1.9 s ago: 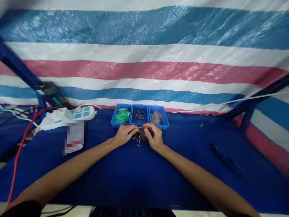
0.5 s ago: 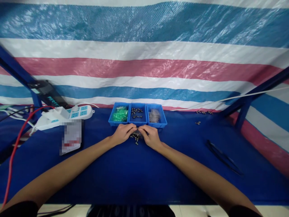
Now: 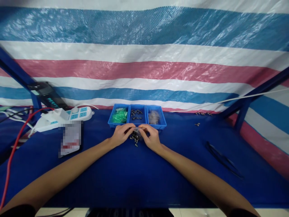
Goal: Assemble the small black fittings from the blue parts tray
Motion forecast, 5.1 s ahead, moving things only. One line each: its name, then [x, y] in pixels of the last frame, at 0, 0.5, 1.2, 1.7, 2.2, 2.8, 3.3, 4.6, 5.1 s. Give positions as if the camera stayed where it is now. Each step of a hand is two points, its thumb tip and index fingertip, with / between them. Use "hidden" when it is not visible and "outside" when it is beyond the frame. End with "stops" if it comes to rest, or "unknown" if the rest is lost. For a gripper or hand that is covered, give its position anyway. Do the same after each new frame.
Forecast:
left hand: [133, 129]/[135, 126] [132, 128]/[135, 126] [133, 129]/[135, 129] [136, 130]/[136, 124] [132, 129]/[137, 129] [136, 132]/[137, 130] [137, 134]/[137, 130] [134, 132]/[136, 132] [135, 133]/[137, 132]
right hand: [141, 130]/[139, 127] [139, 130]/[137, 130] [139, 130]/[137, 129] [140, 131]/[138, 130] [141, 130]/[139, 130] [142, 130]/[139, 132] [142, 128]/[141, 131] [139, 132]/[138, 134] [139, 132]/[138, 135]

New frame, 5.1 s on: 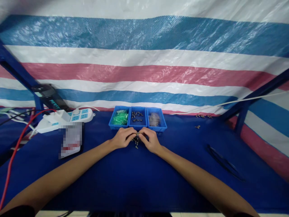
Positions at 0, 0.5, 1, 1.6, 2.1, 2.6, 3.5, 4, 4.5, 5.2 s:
right hand: [139, 134]/[139, 137] [140, 134]/[139, 136] [140, 133]/[140, 137] [139, 132]/[140, 138] [140, 134]/[139, 138] [141, 132]/[140, 137] [140, 131]/[142, 138] [141, 133]/[142, 141] [138, 136]/[138, 130] [140, 132]/[139, 134]

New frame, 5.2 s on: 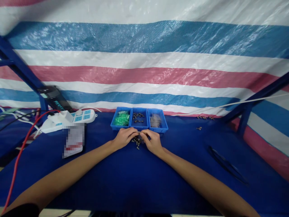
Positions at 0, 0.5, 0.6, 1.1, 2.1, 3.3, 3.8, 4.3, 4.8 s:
left hand: [137, 133]/[138, 133] [137, 133]/[138, 133] [137, 133]/[138, 132] [136, 133]/[138, 133] [138, 133]/[138, 133] [135, 132]/[135, 125] [136, 132]/[137, 128] [139, 135]/[138, 131] [136, 132]/[137, 133]
right hand: [142, 133]/[140, 135] [142, 133]/[140, 134] [142, 134]/[140, 134] [140, 135]/[139, 136] [142, 134]/[140, 132] [143, 134]/[138, 133] [141, 133]/[139, 129] [143, 131]/[142, 133] [141, 134]/[140, 132]

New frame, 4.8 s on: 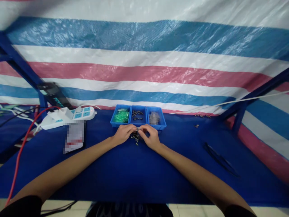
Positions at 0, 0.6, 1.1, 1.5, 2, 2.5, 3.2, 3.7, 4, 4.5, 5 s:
left hand: [135, 128]/[136, 130] [140, 135]/[138, 129] [138, 133]/[139, 131] [137, 131]/[139, 130] [136, 129]/[137, 128] [136, 129]/[136, 131] [135, 131]/[136, 132] [135, 132]/[134, 136] [135, 132]/[133, 136] [135, 132]/[136, 132] [135, 131]/[136, 132]
right hand: [140, 131]/[139, 129] [141, 128]/[141, 131] [140, 129]/[140, 132] [141, 129]/[140, 131] [140, 130]/[139, 130] [139, 131]/[138, 132] [139, 132]/[138, 135] [138, 134]/[135, 135] [138, 135]/[135, 135] stops

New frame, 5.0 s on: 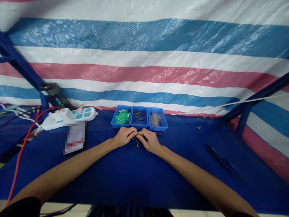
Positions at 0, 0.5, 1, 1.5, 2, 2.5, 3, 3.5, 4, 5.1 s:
small clear plastic bag: [138, 134] [137, 134] [138, 134] [138, 134] [139, 132] [140, 131] [139, 130] [151, 116] [156, 118] [156, 118]
left hand: [136, 132]/[137, 133] [136, 133]/[135, 135] [138, 132]/[136, 134] [137, 133]/[136, 134] [135, 130]/[134, 133] [137, 132]/[138, 132] [135, 129]/[136, 129] [134, 127]/[133, 123] [134, 127]/[134, 125] [135, 127]/[135, 125]
right hand: [138, 135]/[138, 137] [137, 137]/[138, 139] [138, 136]/[139, 139] [138, 136]/[140, 138] [137, 137]/[137, 130] [143, 131]/[141, 135] [142, 130]/[143, 134] [155, 115]/[155, 119] [150, 131]/[149, 134] [142, 139]/[139, 138]

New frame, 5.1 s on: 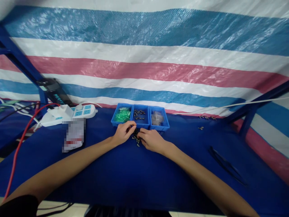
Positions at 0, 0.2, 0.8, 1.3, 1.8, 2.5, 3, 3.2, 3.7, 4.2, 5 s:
left hand: [135, 127]/[136, 125] [135, 127]/[136, 125] [135, 127]/[136, 126] [135, 127]/[136, 126] [139, 131]/[140, 128] [137, 130]/[137, 128] [137, 129]/[140, 127] [137, 129]/[137, 127] [139, 132]/[140, 126] [137, 130]/[141, 126] [137, 132]/[132, 136]
right hand: [143, 139]/[139, 138] [143, 139]/[139, 137] [143, 139]/[140, 137] [140, 132]/[143, 133] [142, 129]/[140, 131] [142, 129]/[141, 131] [143, 129]/[141, 129] [141, 131]/[140, 128] [142, 130]/[140, 131] [142, 129]/[141, 134] [141, 132]/[139, 132]

